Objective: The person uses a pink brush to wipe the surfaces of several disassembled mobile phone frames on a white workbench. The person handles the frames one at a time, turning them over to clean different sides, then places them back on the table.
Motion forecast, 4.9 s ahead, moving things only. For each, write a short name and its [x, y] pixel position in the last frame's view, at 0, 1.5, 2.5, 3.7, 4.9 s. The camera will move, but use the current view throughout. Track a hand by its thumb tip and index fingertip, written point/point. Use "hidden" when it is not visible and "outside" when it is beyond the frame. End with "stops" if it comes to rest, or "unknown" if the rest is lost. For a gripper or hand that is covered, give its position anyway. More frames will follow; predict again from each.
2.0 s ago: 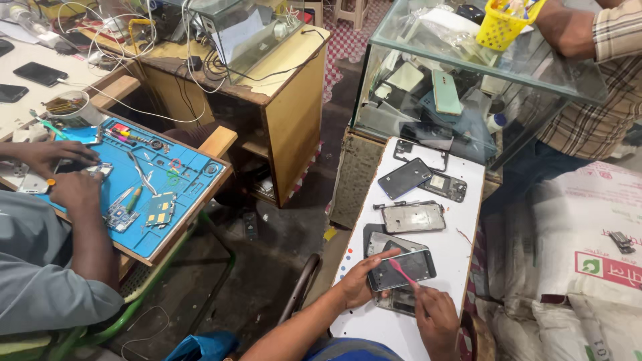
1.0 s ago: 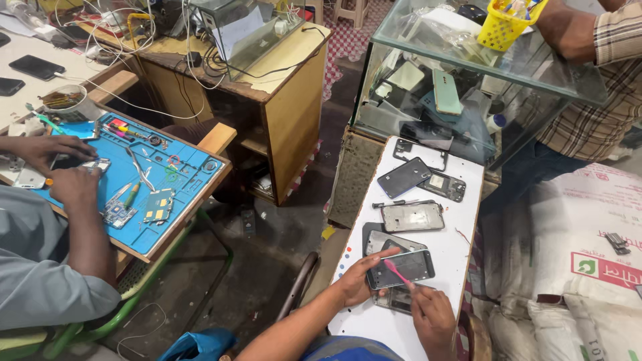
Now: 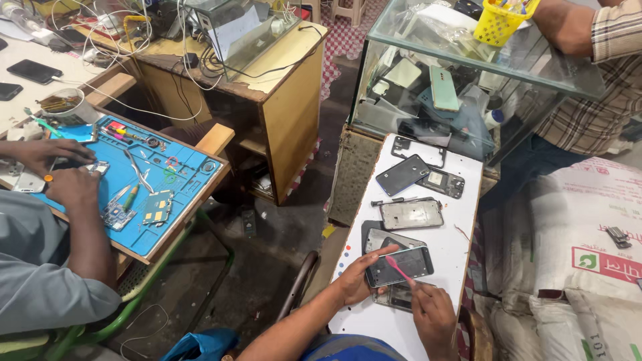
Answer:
pink toothbrush: [405, 277] [409, 277] [402, 277] [424, 273] [409, 278]
right hand: [413, 292]/[416, 288] [416, 291]/[417, 289] [410, 293]/[411, 288] [427, 290]/[431, 284] [417, 294]/[415, 282]

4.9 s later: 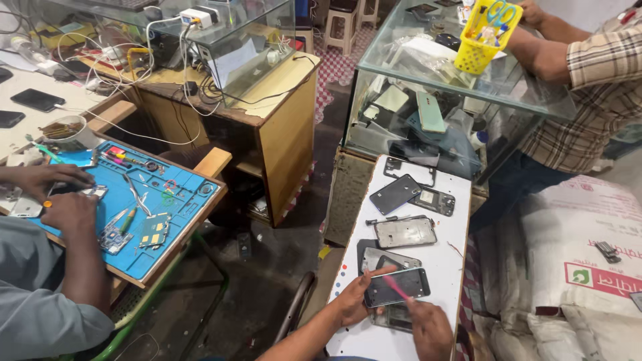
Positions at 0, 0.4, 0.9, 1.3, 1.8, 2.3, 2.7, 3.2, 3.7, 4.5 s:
pink toothbrush: [403, 295] [413, 290] [399, 304] [399, 299] [409, 293] [410, 291] [419, 285] [399, 293] [415, 291] [403, 294]
right hand: [412, 311]/[409, 299] [419, 305]/[420, 292] [407, 312]/[403, 303] [408, 311]/[408, 299] [415, 310]/[414, 298] [416, 307]/[418, 309] [422, 303]/[426, 291] [409, 308]/[405, 294] [418, 305]/[418, 292] [410, 307]/[409, 291]

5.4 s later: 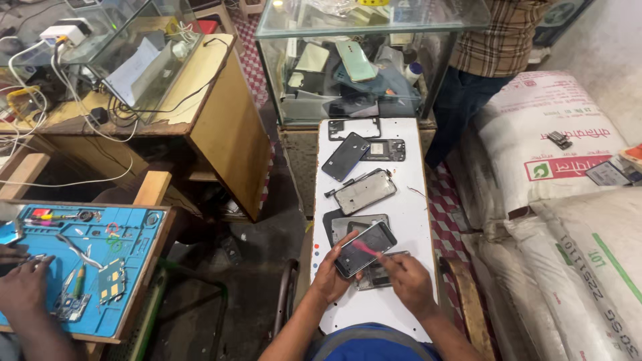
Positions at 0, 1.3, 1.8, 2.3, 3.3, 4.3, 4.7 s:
pink toothbrush: [374, 253] [366, 265] [369, 261] [395, 240] [399, 239] stops
dark phone frame with silver rim: [364, 250] [371, 252] [372, 255] [367, 252] [365, 250] [366, 250] [354, 241]
left hand: [338, 245]/[357, 231] [342, 243]/[368, 234] [334, 244]/[370, 236] [336, 241]/[363, 234] [339, 247]/[356, 231] [348, 248]/[361, 232] [338, 245]/[346, 223]
right hand: [386, 267]/[377, 252] [382, 275]/[371, 264] [383, 272]/[373, 259] [402, 258]/[399, 243] [406, 256]/[405, 240] stops

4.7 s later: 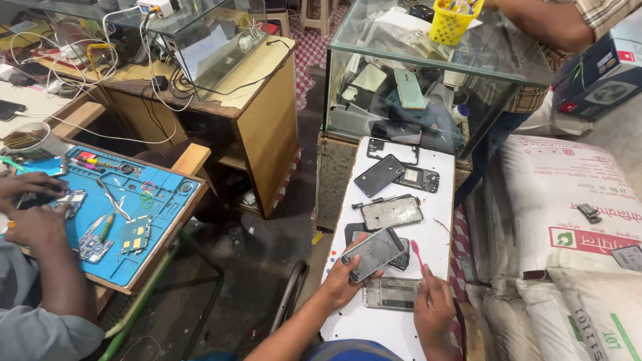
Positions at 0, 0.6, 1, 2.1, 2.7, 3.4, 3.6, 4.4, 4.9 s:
pink toothbrush: [420, 263] [422, 264] [416, 264] [416, 265] [412, 265] [391, 275] [405, 267] [394, 271] [395, 271]
dark phone frame with silver rim: [372, 255] [380, 264] [381, 265] [383, 267] [372, 258] [383, 267] stops
left hand: [358, 254]/[367, 237] [363, 257]/[378, 246] [366, 259]/[380, 246] [369, 268]/[383, 250] [357, 256]/[371, 240] [364, 260]/[382, 249] [363, 261]/[382, 249] [361, 260]/[381, 249] [350, 254]/[380, 247]
right hand: [423, 281]/[426, 266] [423, 283]/[426, 267] [418, 280]/[420, 265] [418, 281]/[419, 265] [416, 282]/[416, 266] [401, 290]/[397, 275] [410, 286]/[409, 272] [403, 289]/[401, 272] [402, 288]/[400, 271]

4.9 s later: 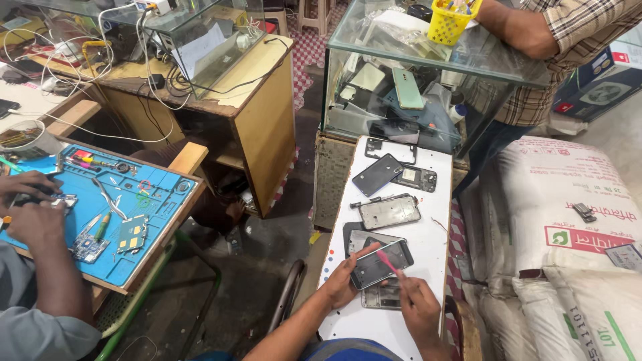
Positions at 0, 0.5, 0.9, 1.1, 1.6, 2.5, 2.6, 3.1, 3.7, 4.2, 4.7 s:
pink toothbrush: [393, 269] [390, 271] [390, 271] [386, 272] [380, 277] [393, 269] [406, 263] [428, 261] [410, 263] [399, 268] [394, 273]
dark phone frame with silver rim: [381, 264] [381, 264] [382, 265] [382, 265] [383, 266] [381, 264] [383, 264] [385, 265] [381, 266] [386, 272] [380, 280]
left hand: [349, 252]/[379, 246] [356, 254]/[381, 246] [355, 253]/[380, 246] [355, 253]/[380, 246] [356, 254]/[382, 246] [355, 254]/[379, 246] [357, 257]/[379, 247] [360, 257]/[382, 249] [365, 263]/[382, 251] [372, 273]/[384, 254] [374, 284]/[376, 260]
right hand: [400, 286]/[399, 269] [399, 289]/[397, 272] [399, 288]/[395, 271] [396, 288]/[392, 273] [393, 292]/[386, 276] [401, 285]/[399, 279] [408, 280]/[408, 282] [429, 278]/[432, 262] [413, 280]/[413, 264] [405, 283]/[404, 269] [402, 286]/[399, 273]

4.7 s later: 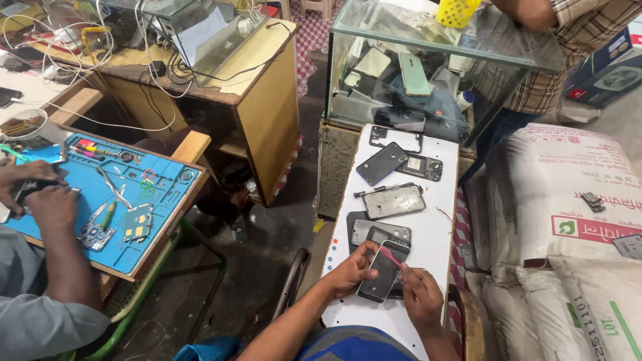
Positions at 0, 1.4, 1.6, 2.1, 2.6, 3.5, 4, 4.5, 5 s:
pink toothbrush: [397, 264] [403, 257] [401, 258] [410, 255] [401, 259] stops
left hand: [378, 275]/[380, 251] [365, 254]/[387, 249] [363, 253]/[388, 251] [364, 254]/[388, 250] [372, 256]/[392, 255] [378, 274]/[391, 250] [378, 275]/[391, 246] [377, 281]/[391, 253] [375, 281]/[392, 253]
right hand: [406, 277]/[403, 263] [409, 277]/[408, 263] [408, 275]/[407, 259] [413, 272]/[414, 256] [408, 275]/[405, 265] [405, 276]/[403, 262] [408, 274]/[406, 259] stops

